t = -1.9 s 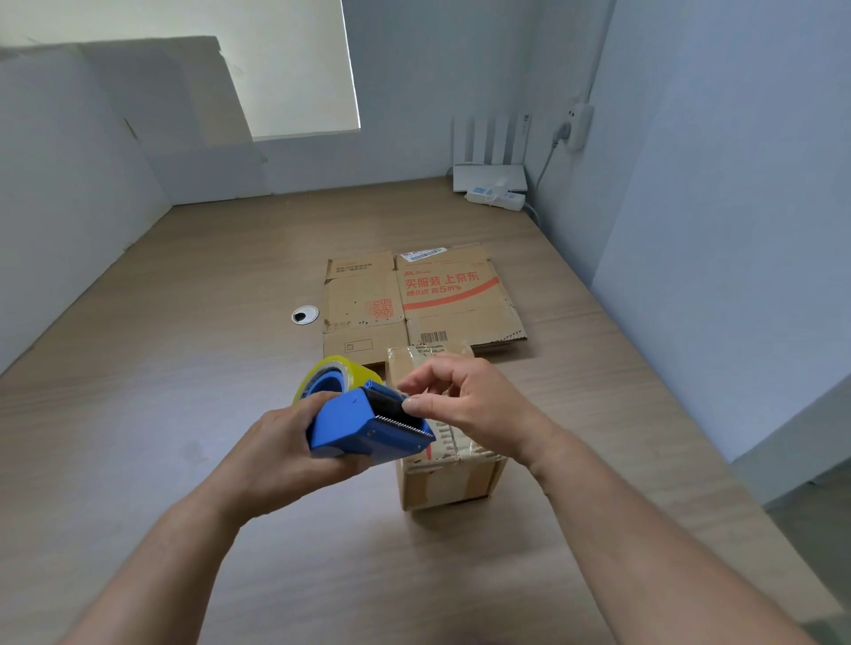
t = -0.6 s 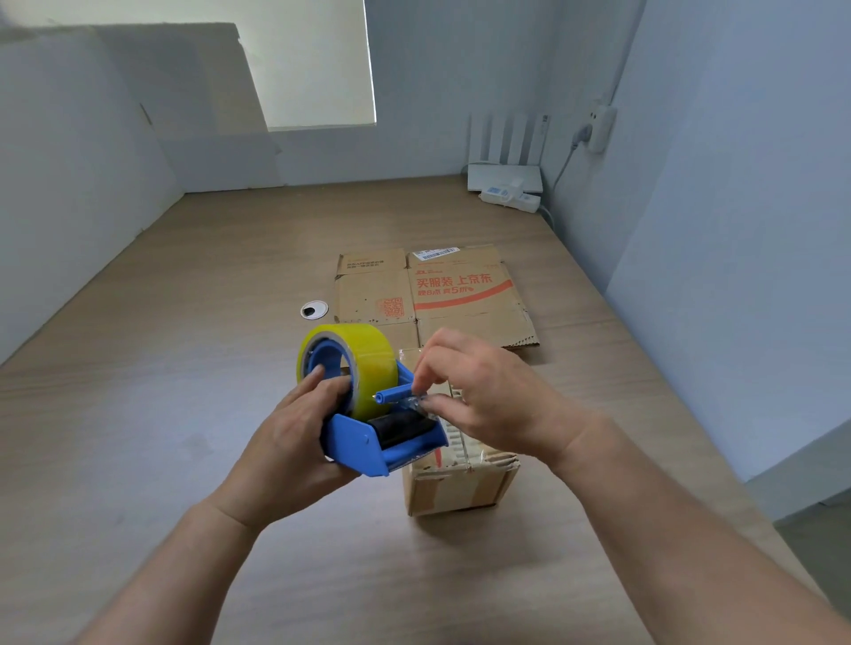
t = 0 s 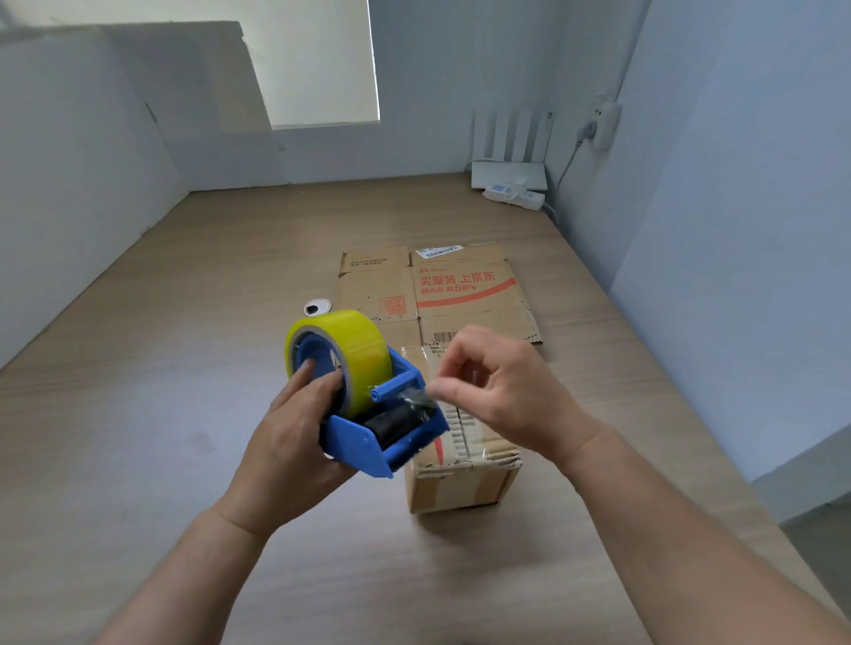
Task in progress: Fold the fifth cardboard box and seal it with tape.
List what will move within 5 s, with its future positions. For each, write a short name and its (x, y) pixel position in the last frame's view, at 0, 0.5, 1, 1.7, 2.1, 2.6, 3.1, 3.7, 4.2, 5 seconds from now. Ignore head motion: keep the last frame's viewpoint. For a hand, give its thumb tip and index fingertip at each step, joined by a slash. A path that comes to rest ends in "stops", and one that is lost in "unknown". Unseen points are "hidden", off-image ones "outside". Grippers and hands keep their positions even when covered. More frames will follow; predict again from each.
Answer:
blue tape dispenser with yellow tape: (364, 392) (362, 380) (360, 374) (366, 372) (366, 362) (369, 373) (379, 381) (321, 424) (335, 432) (334, 451)
left hand: (375, 445)/(358, 379) (386, 429)/(358, 348) (393, 429)/(367, 351) (371, 419)/(355, 349) (374, 419)/(347, 346) (378, 428)/(355, 354) (400, 436)/(383, 360) (297, 457)/(328, 396) (324, 457)/(349, 401) (341, 454)/(351, 444)
right hand: (428, 382)/(442, 384) (430, 372)/(424, 372) (425, 372)/(425, 366) (445, 369)/(456, 355) (423, 367)/(430, 361) (426, 389)/(417, 375) (432, 361)/(424, 363) (486, 324)/(470, 326) (463, 390)/(453, 382) (539, 392)/(536, 404)

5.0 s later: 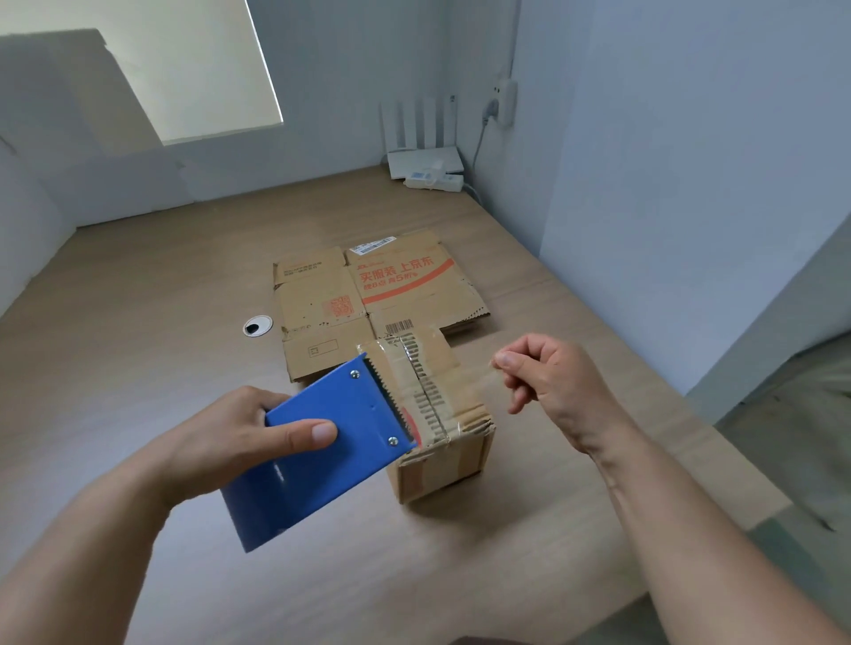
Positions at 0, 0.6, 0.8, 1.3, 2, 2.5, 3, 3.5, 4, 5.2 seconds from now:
blue tape dispenser with yellow tape: (316, 455) (317, 496) (318, 498) (329, 496) (315, 517) (309, 534) (224, 559) (242, 512) (238, 519) (238, 519)
small narrow cardboard box: (427, 415) (427, 415) (427, 415) (427, 415) (427, 415) (427, 415) (427, 415) (427, 415) (398, 410) (421, 410)
left hand: (327, 452)/(331, 446) (348, 469)/(313, 492) (353, 466)/(314, 494) (364, 469)/(326, 495) (345, 477)/(314, 511) (341, 469)/(296, 512) (245, 512)/(211, 522) (267, 509)/(227, 487) (380, 424)/(343, 430) (391, 451)/(370, 391)
right hand: (500, 355)/(500, 367) (512, 406)/(518, 419) (493, 408)/(499, 421) (520, 397)/(509, 413) (467, 396)/(476, 420) (460, 399)/(470, 420) (466, 396)/(476, 417) (448, 402)/(461, 410) (427, 393)/(455, 409) (450, 431)/(451, 376)

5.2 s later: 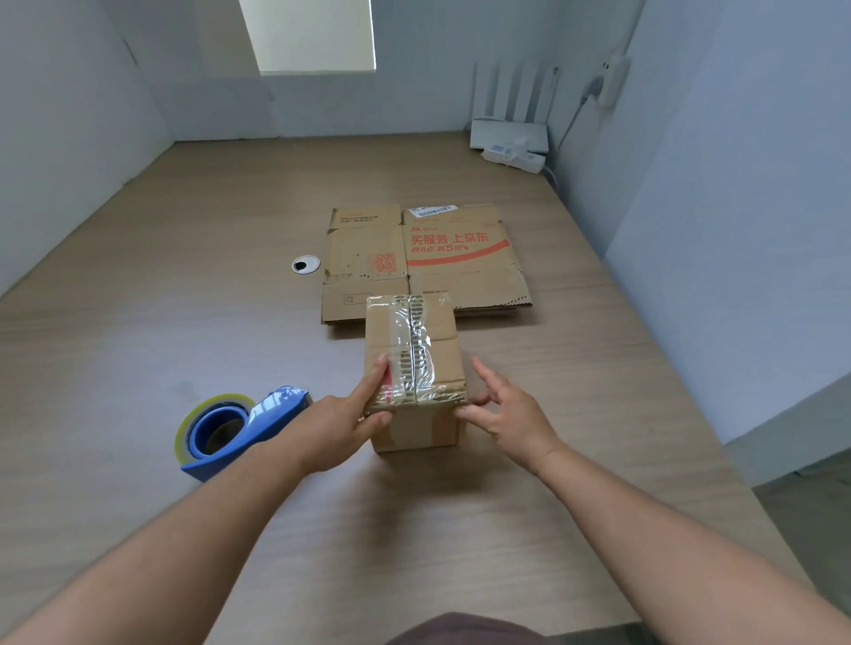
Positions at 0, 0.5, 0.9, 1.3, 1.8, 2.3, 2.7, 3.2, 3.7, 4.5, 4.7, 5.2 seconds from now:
small narrow cardboard box: (415, 370) (414, 369) (414, 370) (413, 370) (413, 370) (412, 364) (408, 365) (411, 361) (410, 364) (419, 361) (434, 388) (416, 358)
left hand: (391, 409)/(386, 347) (388, 408)/(383, 345) (392, 405)/(384, 344) (403, 409)/(388, 351) (375, 414)/(374, 351) (390, 405)/(375, 356) (389, 406)/(377, 362) (389, 404)/(381, 362) (389, 405)/(376, 359) (369, 322)/(382, 335) (381, 323)/(389, 344) (353, 325)/(374, 342)
right hand: (455, 407)/(471, 354) (469, 386)/(428, 344) (472, 424)/(440, 367) (456, 432)/(447, 373) (465, 400)/(432, 354) (464, 430)/(487, 377) (476, 391)/(475, 394) (460, 354)/(465, 375) (457, 360)/(472, 400) (461, 283)/(454, 339) (457, 306)/(461, 339) (480, 306)/(452, 354)

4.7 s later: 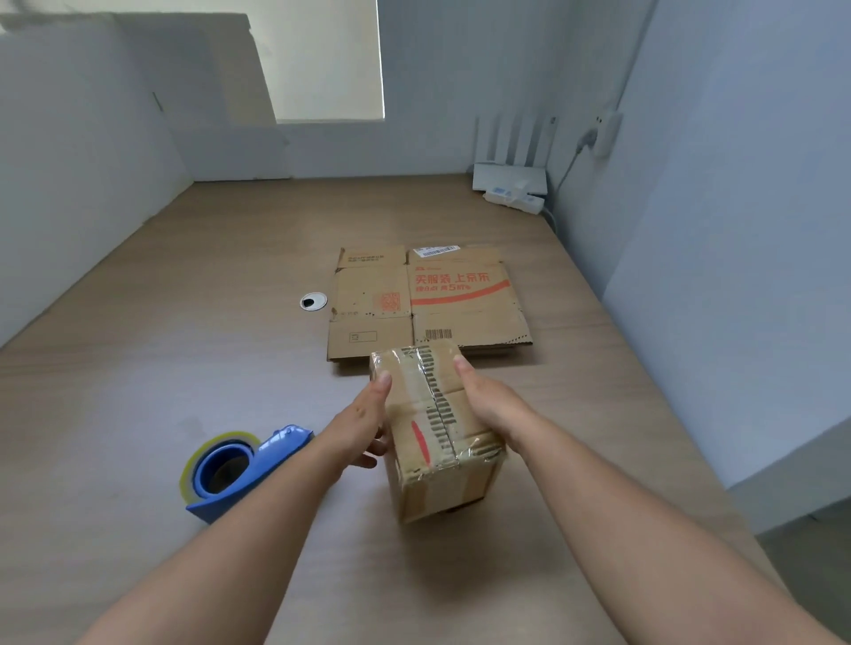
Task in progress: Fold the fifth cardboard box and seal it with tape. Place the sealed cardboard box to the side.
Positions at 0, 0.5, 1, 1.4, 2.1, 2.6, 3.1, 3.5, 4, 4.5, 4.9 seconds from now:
small narrow cardboard box: (436, 428) (418, 397) (420, 416) (422, 410) (432, 429) (416, 406) (403, 376) (230, 486) outside hidden hidden
left hand: (385, 366)/(392, 385) (359, 371)/(379, 384) (411, 417)/(380, 404) (346, 402)/(380, 365) (412, 492)/(384, 369) (406, 437)/(345, 361) (341, 395)/(356, 386) (134, 611)/(149, 606) outside unknown
right hand: (459, 349)/(462, 379) (480, 352)/(454, 397) (422, 400)/(457, 393) (501, 383)/(490, 403) (448, 350)/(470, 311) (421, 365)/(448, 349) (468, 365)/(483, 413) (308, 465)/(352, 510) outside unknown

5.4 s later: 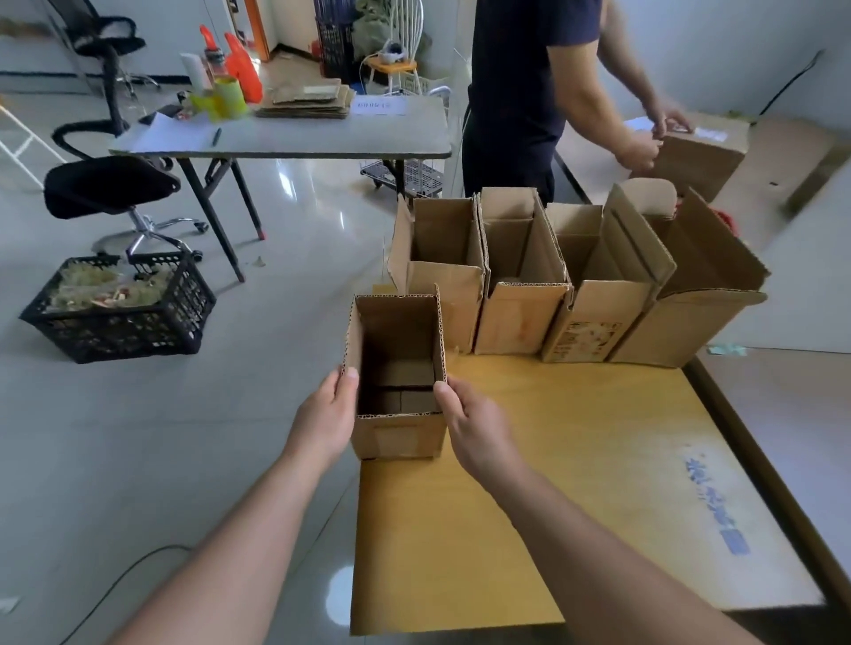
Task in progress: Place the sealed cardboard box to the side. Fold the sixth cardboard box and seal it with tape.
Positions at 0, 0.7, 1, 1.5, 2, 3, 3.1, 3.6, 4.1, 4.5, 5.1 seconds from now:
small narrow cardboard box: (396, 376) (378, 371) (378, 371) hidden hidden hidden hidden hidden hidden hidden hidden
left hand: (351, 367)/(343, 361) (552, 405)/(513, 360) outside outside unknown
right hand: (441, 382)/(437, 384) (625, 430)/(624, 405) outside unknown

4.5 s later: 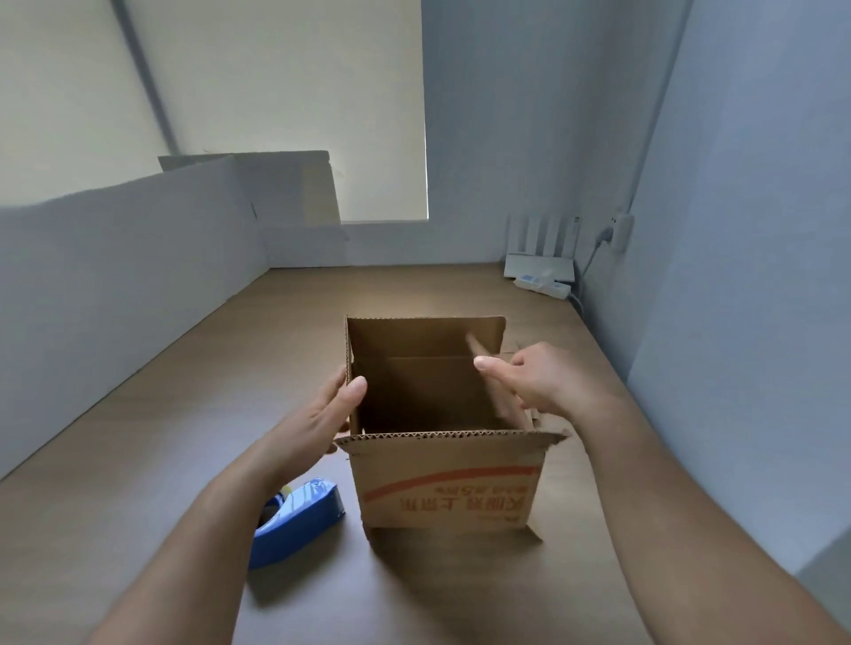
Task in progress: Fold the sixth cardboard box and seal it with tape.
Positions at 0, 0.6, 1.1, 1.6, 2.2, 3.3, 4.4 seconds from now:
cardboard box with red print and stripe: (443, 426) (454, 445) (507, 457) (504, 465) (500, 460) (488, 479) (419, 432)
left hand: (368, 377)/(358, 362) (408, 439)/(388, 372) (460, 443)/(437, 377) (467, 460)/(460, 458) (455, 453)/(447, 460) (440, 410)/(423, 444) (353, 387)/(373, 413)
right hand: (477, 355)/(506, 392) (523, 408)/(502, 423) (557, 437)/(557, 430) (560, 483)/(551, 434) (544, 372)/(533, 362) (534, 418)/(573, 415) (472, 344)/(463, 383)

